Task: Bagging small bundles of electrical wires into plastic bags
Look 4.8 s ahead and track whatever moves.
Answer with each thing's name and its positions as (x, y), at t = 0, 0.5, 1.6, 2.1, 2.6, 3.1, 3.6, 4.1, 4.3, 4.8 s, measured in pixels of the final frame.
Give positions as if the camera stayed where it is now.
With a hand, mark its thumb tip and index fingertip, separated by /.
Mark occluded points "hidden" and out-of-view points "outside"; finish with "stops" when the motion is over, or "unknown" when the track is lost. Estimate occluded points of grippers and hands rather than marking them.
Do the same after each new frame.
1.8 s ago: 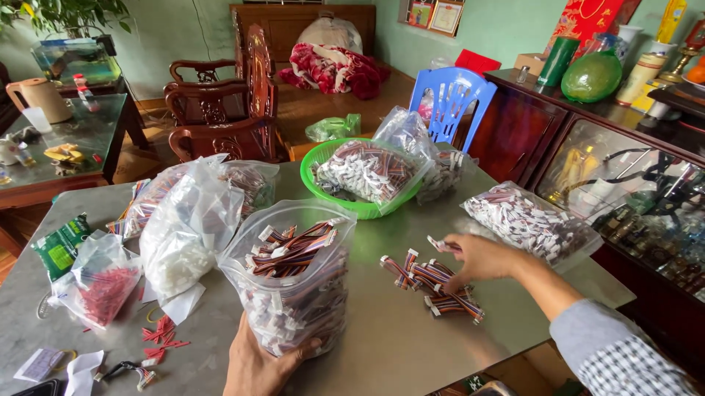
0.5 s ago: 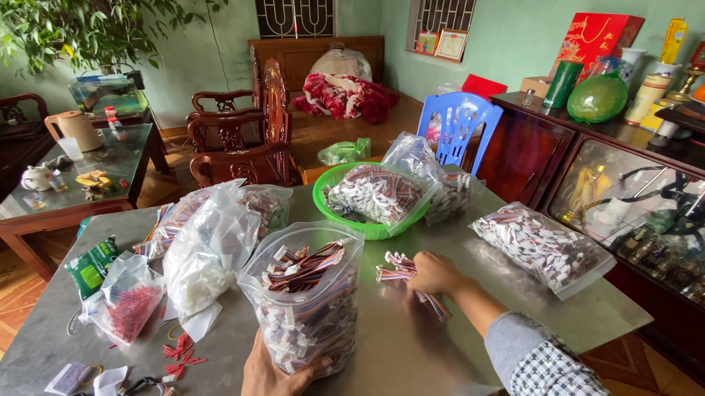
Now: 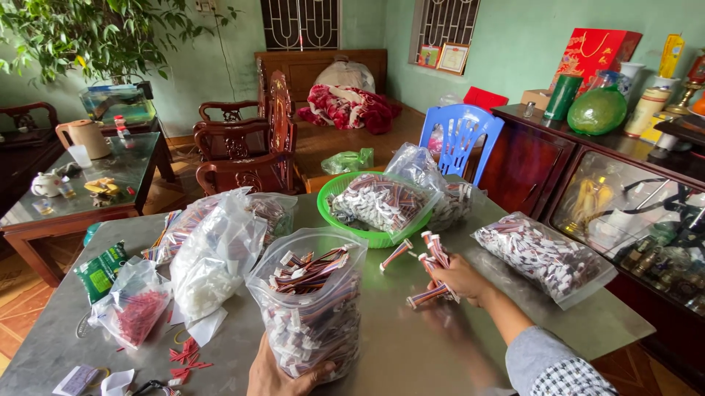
clear zip bag of wire bundles: (311, 308) (309, 309) (318, 307) (323, 314) (330, 323) (339, 335) (350, 338) (365, 326) (356, 322) (389, 318)
bunch of colored wires with white connectors: (433, 270) (444, 253) (396, 273) (368, 170) (319, 270) (325, 278) (322, 295) hidden hidden hidden
left hand: (328, 367)/(283, 313) (328, 368)/(286, 320) (339, 382)/(298, 311) unknown
right hand: (427, 267)/(436, 277) (436, 269)/(450, 275) (406, 278)/(405, 269) (342, 206)/(337, 205) (333, 287)/(334, 270) (350, 286)/(340, 279) (341, 296)/(338, 287) (351, 227)/(368, 243) (381, 254)/(400, 258) (430, 240)/(460, 257)

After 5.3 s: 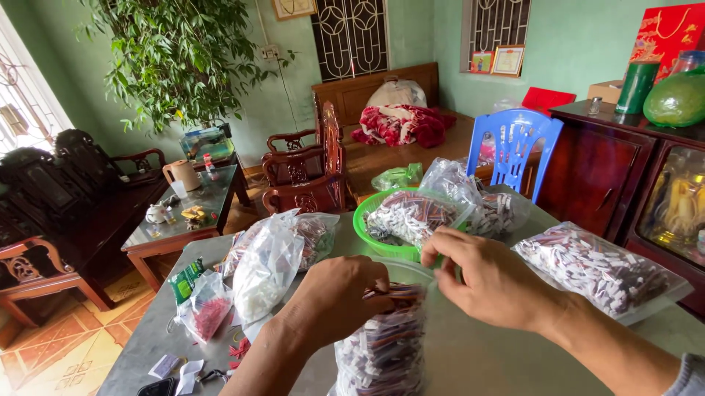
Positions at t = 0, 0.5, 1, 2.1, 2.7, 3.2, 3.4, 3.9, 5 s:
clear zip bag of wire bundles: (380, 339) (384, 350) (382, 357) (386, 344) (382, 345) (380, 337) (379, 310) (376, 320) (378, 326)
left hand: (389, 304)/(383, 296) (396, 310)/(386, 289) (402, 312)/(389, 300) (379, 308)/(384, 304) (349, 314)/(345, 311) (325, 320)/(322, 291) (310, 277)/(315, 257) (323, 281)/(329, 280) (351, 292)/(347, 293)
right hand: (441, 279)/(429, 269) (433, 300)/(436, 297) (430, 315)/(448, 317) (422, 335)/(417, 305) (403, 333)/(437, 305) (429, 287)/(439, 293) (429, 239)/(438, 256) (385, 264)/(385, 260) (375, 260)/(377, 263)

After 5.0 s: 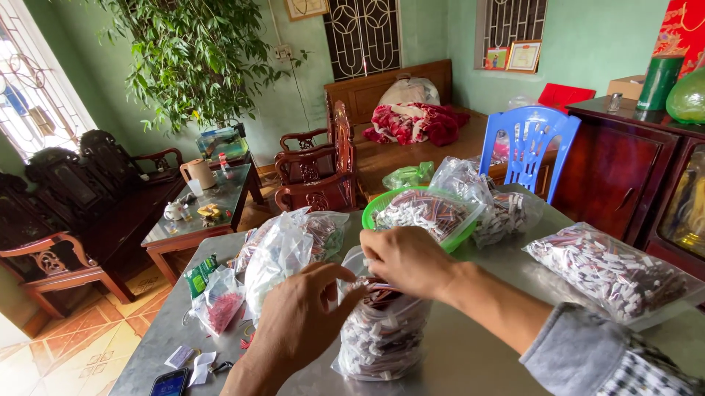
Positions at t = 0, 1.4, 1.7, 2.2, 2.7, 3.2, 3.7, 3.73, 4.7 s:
left hand: (355, 290)/(352, 291) (355, 297)/(350, 296) (357, 295)/(355, 292) (354, 296)/(354, 295) (365, 301)/(366, 294) (346, 291)/(343, 294) (337, 292)/(337, 296) stops
right hand: (381, 260)/(382, 263) (397, 275)/(393, 273) (379, 285)/(374, 294) (360, 266)/(353, 264) (369, 285)/(372, 291) (386, 283)/(380, 298) (422, 285)/(425, 291) (422, 273)/(425, 284) (419, 247)/(420, 258)

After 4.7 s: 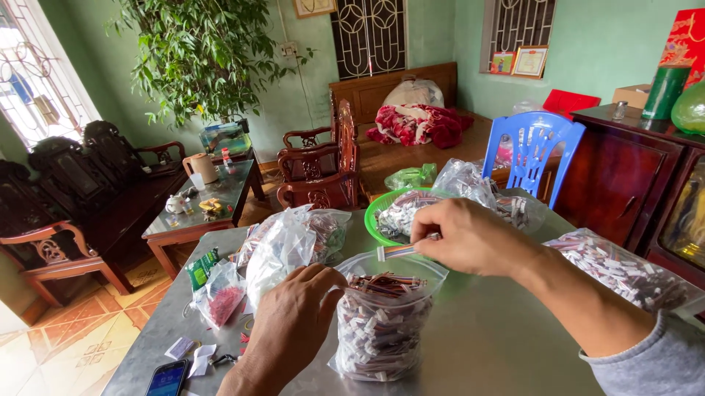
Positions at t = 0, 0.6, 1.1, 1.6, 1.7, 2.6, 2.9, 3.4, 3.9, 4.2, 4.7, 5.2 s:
clear zip bag of wire bundles: (381, 319) (382, 323) (385, 325) (394, 332) (398, 331) (384, 349) (381, 353) (381, 354) (377, 364) (374, 358) (373, 362) (377, 364)
single ribbon wire with white connectors: (401, 250) (388, 259) hidden hidden hidden hidden hidden hidden hidden hidden hidden hidden
left hand: (341, 290)/(343, 291) (342, 290)/(341, 293) (339, 289)/(339, 291) (346, 301)/(342, 296) (345, 299)/(342, 300) (337, 302)/(338, 302) (339, 303)/(339, 304) (343, 305)/(344, 308) (344, 317)/(345, 316) (341, 305)/(341, 309) (343, 311)/(345, 312) (358, 311)/(355, 311)
right hand: (424, 245)/(424, 256) (404, 262)/(408, 272) (434, 292)/(440, 295) (440, 297)/(441, 291) (421, 290)/(421, 284) (362, 298)/(356, 294) (359, 296)/(363, 305) (362, 302)/(368, 305) (364, 317)/(368, 318) (358, 313)/(359, 303) (361, 308)/(366, 307) (376, 304)/(379, 307)

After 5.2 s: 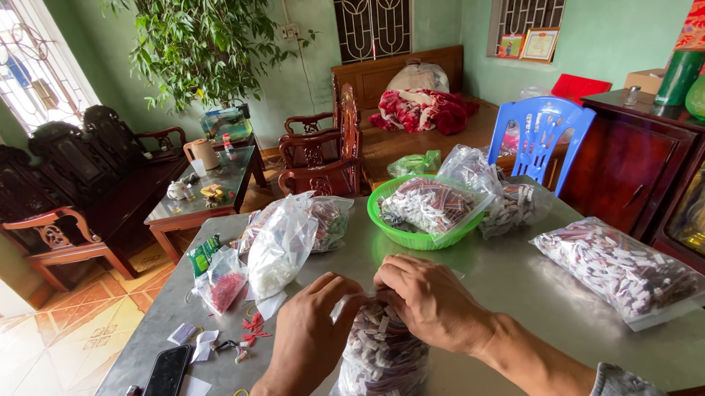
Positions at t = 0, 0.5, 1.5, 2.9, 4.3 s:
clear zip bag of wire bundles: (383, 350) (383, 351) (387, 350) (393, 345) (393, 337)
left hand: (364, 297)/(361, 297) (376, 294)/(372, 300) (382, 295)/(377, 301) (383, 306)/(380, 308) (354, 291)/(340, 299)
right hand: (382, 290)/(386, 293) (383, 293)/(393, 300) (405, 295)/(409, 297) (435, 290)/(438, 297) (409, 293)/(398, 278)

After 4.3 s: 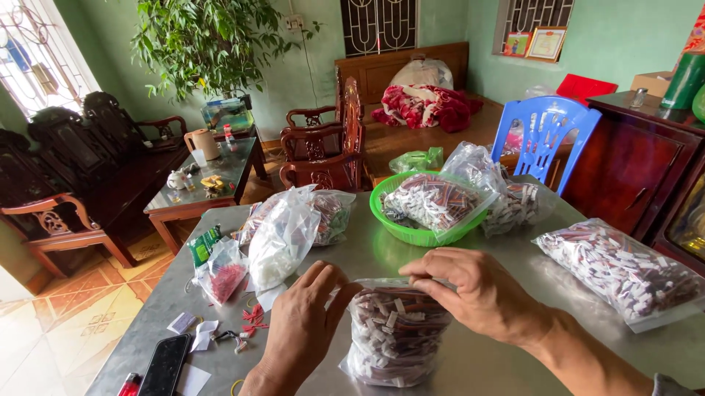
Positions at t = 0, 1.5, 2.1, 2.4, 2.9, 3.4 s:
left hand: (357, 286)/(342, 293) (345, 287)/(338, 282) (365, 293)/(359, 268) (380, 287)/(374, 290) (373, 286)/(367, 292) (348, 296)/(351, 296)
right hand: (413, 289)/(403, 274) (371, 288)/(368, 253) (395, 291)/(372, 267) (401, 292)/(395, 279) (468, 284)/(458, 269) (480, 291)/(476, 271)

